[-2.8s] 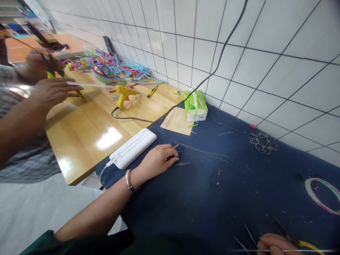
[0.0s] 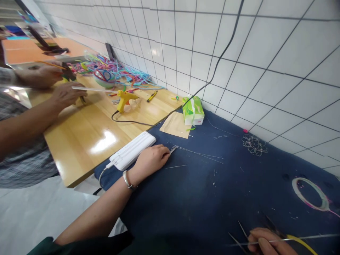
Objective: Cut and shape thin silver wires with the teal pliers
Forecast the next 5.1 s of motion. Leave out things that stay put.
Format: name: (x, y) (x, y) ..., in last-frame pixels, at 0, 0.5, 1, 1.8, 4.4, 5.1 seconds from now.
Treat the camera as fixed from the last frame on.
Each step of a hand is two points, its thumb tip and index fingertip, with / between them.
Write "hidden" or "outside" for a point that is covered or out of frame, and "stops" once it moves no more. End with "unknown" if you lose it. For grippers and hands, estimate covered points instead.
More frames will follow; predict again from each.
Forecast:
teal-handled long-nose pliers: (246, 247) (246, 247) (246, 247) (246, 247) outside outside
bundle of long silver wires: hidden hidden (316, 253) (235, 172) (225, 162) (230, 191)
single short silver wire: (176, 166) (181, 172) (207, 188) (206, 189) hidden hidden
left hand: (169, 154)/(169, 156) (179, 168)/(177, 169) (201, 188)/(205, 187) (205, 186)/(208, 191) (209, 191)/(211, 192) (213, 212)/(216, 210)

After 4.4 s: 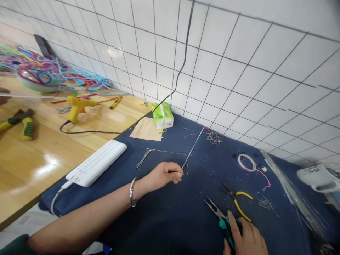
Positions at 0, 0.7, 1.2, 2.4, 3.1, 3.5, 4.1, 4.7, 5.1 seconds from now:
teal-handled long-nose pliers: (224, 222) (228, 215) (217, 203) (206, 195) (206, 195) (205, 194) (204, 194) stops
bundle of long silver wires: (191, 151) (196, 170) (201, 168) (197, 180) (198, 181) (198, 183) stops
left hand: (182, 175)/(183, 176) (185, 188)/(188, 187) (189, 189)/(191, 187) (190, 200)/(196, 191) (189, 199)/(195, 191) (188, 203)/(198, 191) (189, 202)/(196, 194) stops
right hand: (234, 236)/(229, 213) (242, 231)/(233, 211) (213, 218)/(210, 201) (207, 209)/(202, 202) (207, 208)/(201, 203) (203, 204)/(201, 202) (204, 204)/(201, 204) (201, 206)/(202, 205) (201, 209)/(202, 207)

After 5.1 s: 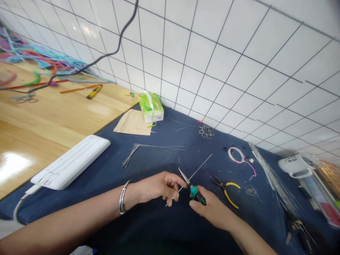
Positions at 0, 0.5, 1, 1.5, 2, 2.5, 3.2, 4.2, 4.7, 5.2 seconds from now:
teal-handled long-nose pliers: (193, 191) (193, 191) (194, 191) (195, 194) (197, 190) (185, 194) (183, 196) stops
bundle of long silver wires: (190, 178) (191, 178) (192, 178) (192, 180) (209, 166) (194, 166) (191, 168) stops
bunch of short silver wire pieces: hidden hidden hidden hidden (175, 188) (148, 152) stops
left hand: (179, 198)/(187, 188) (179, 199)/(187, 189) (181, 198)/(188, 189) (180, 200)/(187, 191) (173, 194)/(182, 187) (146, 156)/(144, 159) (147, 154)/(142, 157) (147, 155)/(146, 160) (147, 155)/(144, 159) (148, 154)/(148, 155)
right hand: (192, 202)/(193, 200) (192, 203)/(194, 201) (193, 202)/(193, 197) (193, 203)/(194, 199) (196, 198)/(196, 194) (187, 204)/(185, 196) (186, 206)/(184, 198) stops

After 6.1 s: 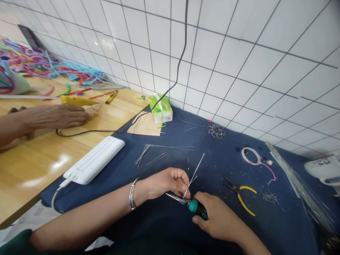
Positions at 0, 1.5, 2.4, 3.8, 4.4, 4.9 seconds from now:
teal-handled long-nose pliers: (193, 205) (213, 184) (212, 184) (217, 191) (222, 195) (217, 195)
bundle of long silver wires: (194, 175) (187, 151) hidden (208, 181) (204, 172) (207, 181)
left hand: (188, 189)/(189, 186) (183, 170)/(185, 175) (166, 167)/(168, 170) (200, 204)/(201, 204) (195, 198)/(197, 197) (193, 207)/(197, 208)
right hand: (197, 220)/(198, 210) (206, 192)/(205, 184) (205, 193)/(204, 185) (213, 205)/(208, 186) (219, 210)/(217, 191) (218, 209)/(211, 197)

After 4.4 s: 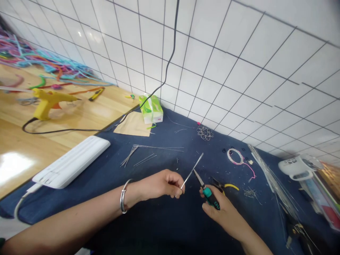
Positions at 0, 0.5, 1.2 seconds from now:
bundle of long silver wires: (192, 171) (194, 179) (193, 184)
left hand: (182, 195)/(184, 194) (180, 204)/(183, 204) (179, 205)/(183, 205)
right hand: (204, 206)/(203, 189) (203, 204)/(198, 194) (201, 205)/(197, 197)

